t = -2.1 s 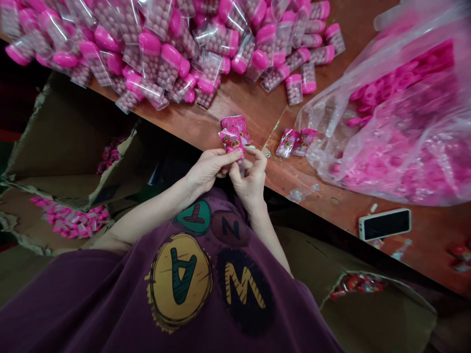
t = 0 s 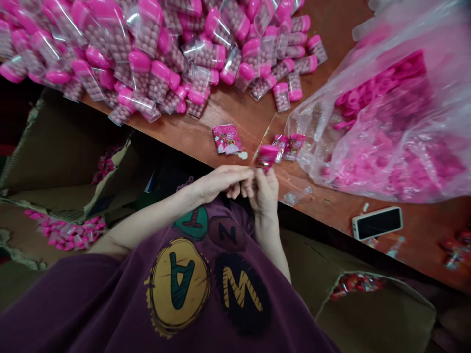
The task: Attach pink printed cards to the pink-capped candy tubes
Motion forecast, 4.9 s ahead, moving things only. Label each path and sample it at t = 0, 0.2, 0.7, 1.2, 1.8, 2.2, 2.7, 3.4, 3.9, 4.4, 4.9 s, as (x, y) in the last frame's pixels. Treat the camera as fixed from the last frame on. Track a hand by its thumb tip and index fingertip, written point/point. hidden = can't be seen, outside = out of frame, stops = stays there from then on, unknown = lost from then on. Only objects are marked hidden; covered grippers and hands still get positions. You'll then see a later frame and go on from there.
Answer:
pink-capped clear candy tube: (266, 160) (277, 148) (277, 148) hidden hidden hidden hidden hidden hidden hidden hidden
pink printed card sleeve: (266, 157) (277, 146) (277, 146) hidden hidden hidden hidden hidden hidden hidden hidden
pink printed card sleeve: (226, 138) (226, 138) (225, 135) (233, 131) (232, 115) (236, 111) (193, 108) (203, 120) (217, 129) (216, 131) (222, 129)
pink-capped clear candy tube: hidden hidden hidden hidden hidden hidden hidden (231, 142) (234, 156) (234, 153) (230, 154)
left hand: (258, 171)/(249, 188) (237, 165)/(237, 173) (225, 151)/(227, 149) (241, 132)/(232, 145) (247, 111)/(227, 131) (250, 103)/(234, 126) (207, 111)/(198, 128) (212, 117)/(207, 128) (229, 120)/(219, 143) (225, 119)/(217, 141) (237, 132)/(226, 149)
right hand: (262, 164)/(257, 169) (294, 156)/(270, 162) (233, 136)/(236, 145) (240, 131)/(238, 143) (240, 116)/(240, 137) (244, 111)/(239, 136) (206, 85)/(197, 72) (223, 145)/(235, 134) (230, 155)/(233, 152) (227, 152)/(234, 149) (225, 156)/(224, 158)

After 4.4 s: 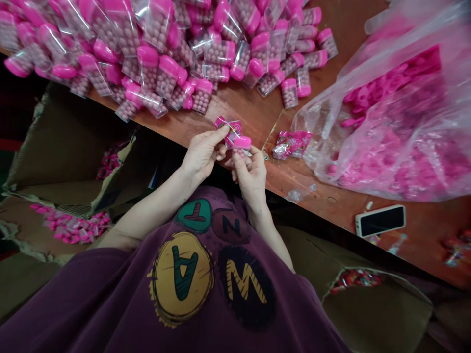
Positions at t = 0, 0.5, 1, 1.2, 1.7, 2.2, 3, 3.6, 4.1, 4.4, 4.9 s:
pink printed card sleeve: (224, 128) (231, 127) (232, 132) (227, 131) (228, 133) (233, 139) hidden hidden hidden hidden hidden
pink-capped clear candy tube: (202, 97) (202, 97) (202, 97) (202, 97) (202, 97) (202, 97) (202, 97) (250, 95) (260, 145) (250, 137) (253, 138)
left hand: (233, 117)/(225, 139) (245, 130)/(234, 147) (246, 139)/(237, 153) (244, 135)/(232, 153) (242, 139)/(237, 154) (247, 147)/(236, 162) (199, 113)/(204, 116) (231, 150)/(238, 136) (236, 145)/(243, 140) (236, 148)/(241, 142) (228, 146)/(233, 143)
right hand: (236, 150)/(241, 147) (232, 154)/(231, 155) (235, 154)/(239, 148) (229, 158)/(237, 149) (237, 152)/(243, 151) (240, 157)/(241, 145) (242, 109)/(248, 104) (233, 92)/(244, 80) (246, 137)/(252, 140) (241, 137)/(246, 132) (249, 142)/(252, 125)

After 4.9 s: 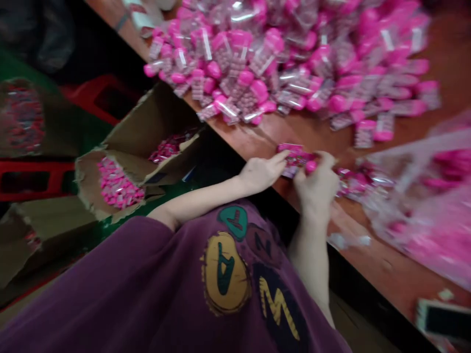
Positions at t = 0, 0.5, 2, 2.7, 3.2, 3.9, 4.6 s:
pink-capped clear candy tube: (310, 167) (326, 181) (314, 195) (299, 186) (297, 185) (293, 187) (290, 188)
pink printed card sleeve: (291, 155) (310, 165) (295, 169) (299, 171) (301, 169) stops
left hand: (281, 167)/(285, 166) (310, 167)/(297, 174) (297, 155)/(279, 169) (297, 156)/(280, 174) (297, 160)/(281, 177) (300, 164)/(283, 176) (305, 168)/(286, 181)
right hand: (304, 169)/(312, 155) (306, 170)/(320, 160) (312, 181)/(307, 184) (295, 184)/(300, 174) (298, 183)/(306, 176) (299, 185)/(287, 190) (289, 185)/(281, 189)

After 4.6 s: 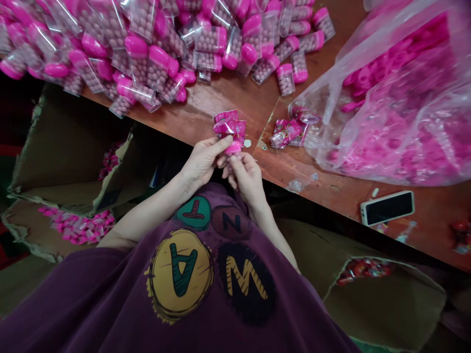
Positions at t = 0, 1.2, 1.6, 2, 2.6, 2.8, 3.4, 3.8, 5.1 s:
pink-capped clear candy tube: (233, 156) (235, 151) (235, 152) (232, 153) (230, 155) (229, 155) (229, 155) (257, 148) hidden
pink printed card sleeve: (232, 132) (232, 132) (232, 134) (227, 133) (225, 137) (223, 138) (227, 148) (257, 145) hidden
left hand: (238, 130)/(228, 151) (244, 141)/(233, 156) (241, 140)/(233, 154) (237, 137)/(231, 153) (237, 138)/(230, 158) (234, 141)/(229, 158) (235, 153)/(230, 167) (247, 162)/(249, 168) (227, 139)/(231, 134)

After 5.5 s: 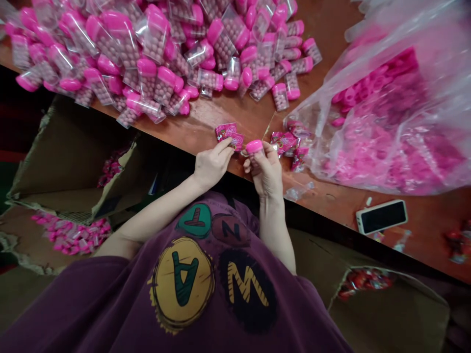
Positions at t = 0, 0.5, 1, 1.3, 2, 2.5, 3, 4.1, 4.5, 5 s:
pink-capped clear candy tube: (255, 155) (257, 153) (257, 151) (265, 143) (252, 137) (265, 143) (260, 150) (254, 150) (253, 153) (251, 164)
pink printed card sleeve: (230, 138) (228, 136) (228, 135) (228, 135) (231, 135) (240, 137) (235, 141) (231, 139) (229, 143) (225, 145)
left hand: (232, 151)/(236, 151) (230, 147)/(231, 150) (228, 147)/(234, 148) (228, 148)/(233, 143) (227, 145)/(228, 140) (243, 145)/(236, 149) (242, 146)/(230, 157) (238, 143)/(225, 157) (240, 143)/(226, 158) (229, 136)/(215, 155)
right hand: (253, 152)/(259, 149) (246, 152)/(250, 149) (257, 147)/(253, 149) (247, 135)/(259, 139) (240, 137)/(244, 131) (243, 141)/(253, 133) (244, 145)/(249, 143) (233, 146)/(239, 144) (238, 146)/(241, 147) (247, 153)/(247, 157)

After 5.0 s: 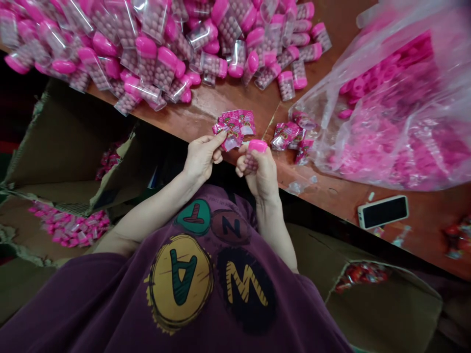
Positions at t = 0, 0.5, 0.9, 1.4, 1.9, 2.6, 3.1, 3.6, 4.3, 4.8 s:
pink-capped clear candy tube: (255, 155) (239, 155) (235, 156) (235, 156) (237, 157) (235, 159) (233, 161) (234, 157) (234, 161) (235, 161)
left hand: (232, 125)/(217, 145) (232, 120)/(220, 148) (236, 124)/(224, 149) (244, 135)/(229, 149) (240, 132)/(229, 158) (240, 138)/(226, 159) (239, 143)/(228, 160) (241, 146)/(232, 158) (243, 148)/(233, 158) (237, 143)/(228, 157)
right hand: (251, 142)/(250, 148) (236, 148)/(240, 154) (241, 147)/(234, 159) (228, 155)/(232, 161) (225, 156)/(233, 155) (228, 162)/(239, 144) (230, 159)/(231, 143) (228, 162)/(234, 141) (224, 166)/(235, 141) (226, 166)/(236, 144)

